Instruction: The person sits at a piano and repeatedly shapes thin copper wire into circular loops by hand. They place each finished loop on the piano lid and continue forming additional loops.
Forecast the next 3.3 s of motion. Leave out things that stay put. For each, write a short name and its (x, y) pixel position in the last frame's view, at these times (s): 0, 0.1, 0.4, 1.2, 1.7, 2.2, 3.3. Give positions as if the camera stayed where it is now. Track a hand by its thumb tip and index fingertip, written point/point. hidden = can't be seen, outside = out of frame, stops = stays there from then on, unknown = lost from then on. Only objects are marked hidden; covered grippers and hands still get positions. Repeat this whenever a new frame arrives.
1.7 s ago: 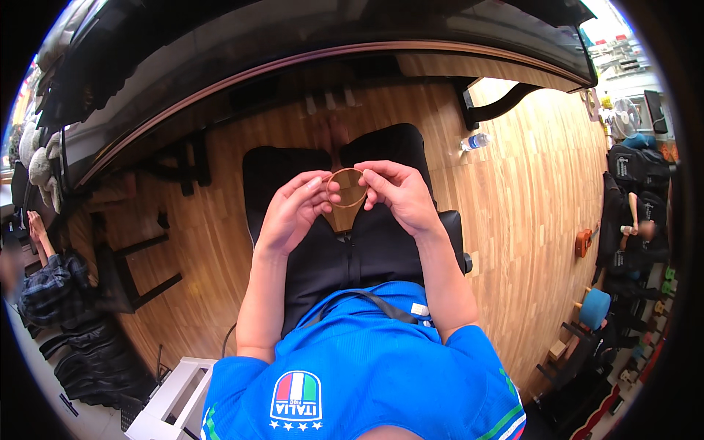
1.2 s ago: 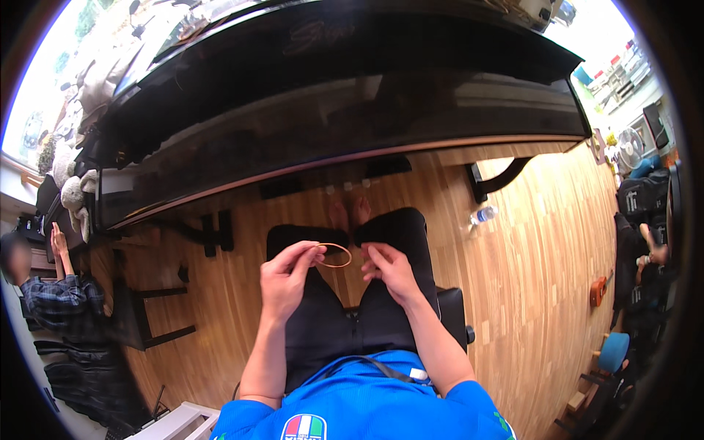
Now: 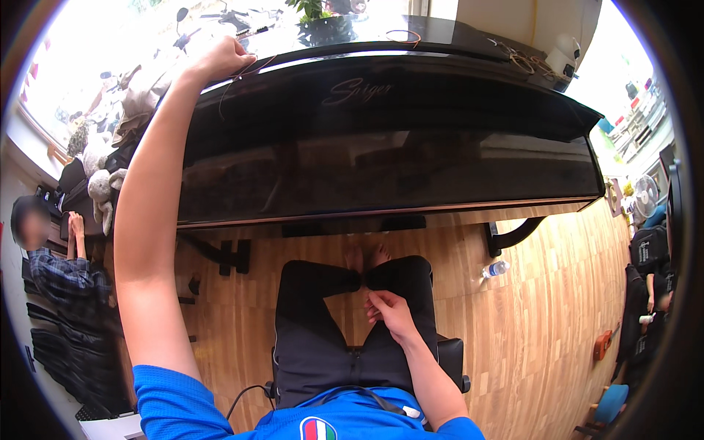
coiled copper wire loop: hidden hidden (275, 18) (362, 36) stops
long thin copper wire: (251, 69) (251, 69) (251, 69) (251, 69) (269, 59) stops
left hand: (255, 58)/(244, 60) (250, 58)/(243, 59) (277, 20)/(272, 20) (277, 40)/(270, 41) (292, 41)/(289, 45) (294, 48)/(293, 43) (287, 42)/(286, 43)

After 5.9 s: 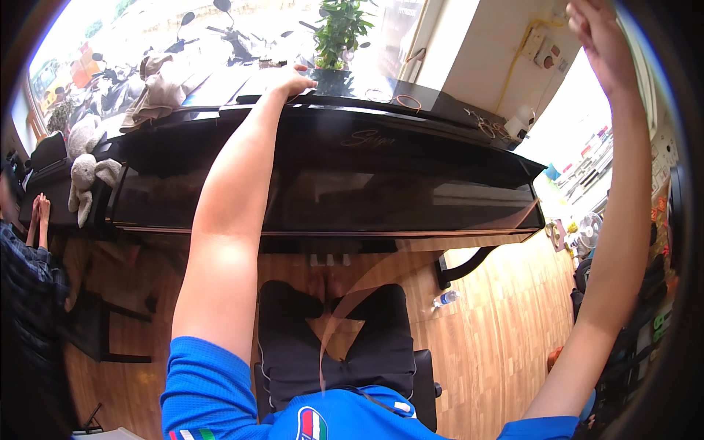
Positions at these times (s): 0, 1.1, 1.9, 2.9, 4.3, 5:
long thin copper wire: (368, 269) (410, 162) (420, 185) (382, 252) (382, 279) (382, 263)
left hand: (316, 85)/(305, 70) (385, 139)/(378, 167) (381, 218)/(384, 218) (362, 234)/(361, 235) (379, 268)/(373, 266) (378, 232)/(376, 254)

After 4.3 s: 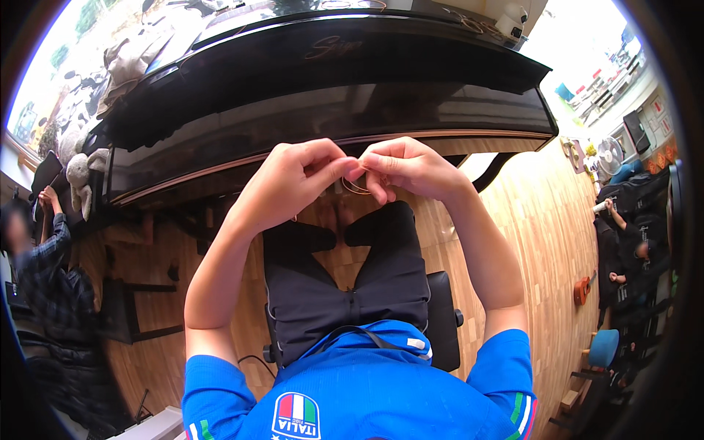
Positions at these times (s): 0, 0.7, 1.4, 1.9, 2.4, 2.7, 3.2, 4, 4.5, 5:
long thin copper wire: (354, 181) (353, 163) (335, 108) (324, 88) (326, 88) (325, 91) (334, 91) (322, 87) (330, 91) (336, 86)
left hand: (348, 168)/(344, 168) (341, 128)/(345, 155) (325, 84)/(334, 98) (313, 72)/(324, 82) (312, 72)/(324, 81) (307, 72)/(319, 84) (321, 76)/(330, 90) (304, 71)/(318, 82) (317, 74)/(329, 85) (317, 77)/(330, 84)
right hand: (369, 156)/(355, 181) (381, 145)/(356, 148) (350, 98)/(336, 102) (335, 83)/(327, 80) (363, 69)/(354, 67) (345, 78)/(330, 84) (347, 86)/(338, 86) (348, 81)/(343, 77) (348, 90)/(338, 90) (355, 81)/(347, 81)

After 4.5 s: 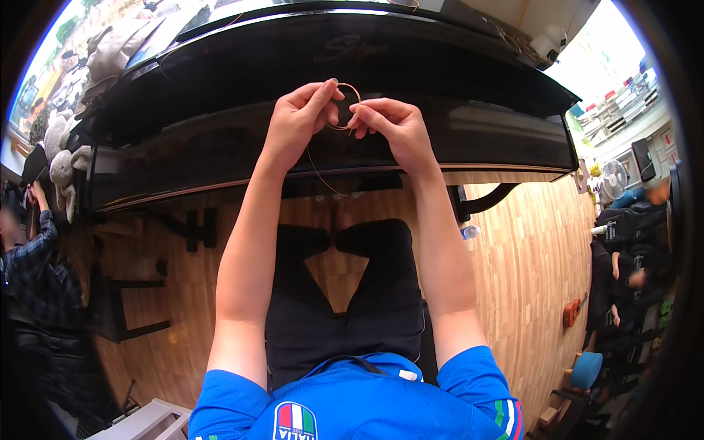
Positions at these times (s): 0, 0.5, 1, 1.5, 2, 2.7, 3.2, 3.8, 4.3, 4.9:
long thin copper wire: (342, 107) (351, 100) (349, 101) (346, 92) (344, 93) (327, 90) (337, 106) (358, 118) (348, 113) (341, 96)
left hand: (328, 84)/(342, 97) (328, 87)/(343, 96) (330, 93)/(345, 98) (319, 83)/(339, 87) (320, 82)/(336, 84) (308, 78)/(324, 78) (322, 83)/(338, 86) (345, 99)/(354, 106) (336, 97)/(345, 104) (330, 86)/(342, 88)
right hand: (365, 108)/(352, 105) (375, 96)/(365, 95) (373, 98)/(364, 98) (371, 98)/(359, 97) (371, 100)/(360, 95) (361, 191)/(362, 193) (442, 124)/(439, 114) (496, 58)/(496, 49) (331, 35)/(353, 46) (339, 120)/(336, 115)

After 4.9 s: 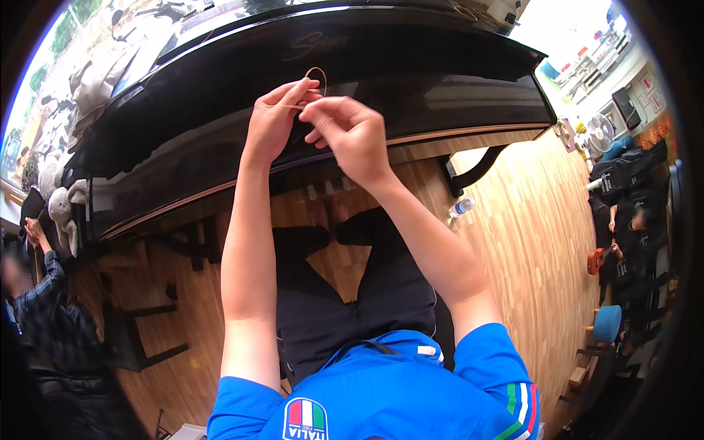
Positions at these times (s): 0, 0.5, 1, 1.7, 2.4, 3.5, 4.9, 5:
left hand: (303, 82)/(314, 82) (301, 86)/(317, 84) (295, 82)/(310, 83) (285, 75)/(304, 78) (276, 75)/(298, 75) (292, 78)/(306, 73) (306, 88)/(310, 82) (306, 88)/(311, 81)
right hand: (314, 108)/(311, 105) (342, 72)/(336, 63) (348, 92)/(334, 90) (297, 129)/(293, 127) (327, 125)/(327, 125) (325, 84)/(321, 87) (328, 85)/(330, 80) (330, 83)/(331, 77)

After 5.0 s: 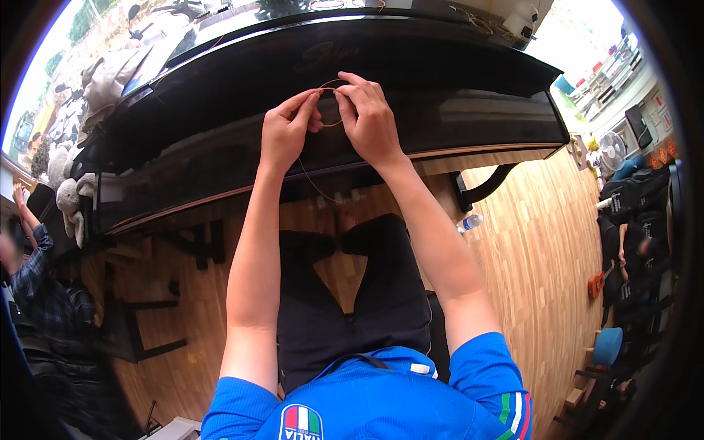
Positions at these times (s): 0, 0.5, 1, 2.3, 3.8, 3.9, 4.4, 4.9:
long thin copper wire: (330, 107) (338, 108) (335, 118) (333, 112) (330, 126) (332, 129) (312, 109) (299, 109)
left hand: (315, 98)/(322, 92) (323, 101)/(327, 96) (323, 103)/(331, 101) (324, 102)/(328, 99) (330, 107)/(334, 102) (331, 109)/(333, 104) (301, 88)/(303, 88) (288, 87)/(297, 88)
right hand: (340, 95)/(342, 89) (349, 92)/(345, 85) (353, 112)/(343, 99) (347, 106)/(348, 89) (351, 108)/(343, 107) (349, 110)/(341, 108) (354, 101)/(352, 104) (326, 148)/(326, 148)

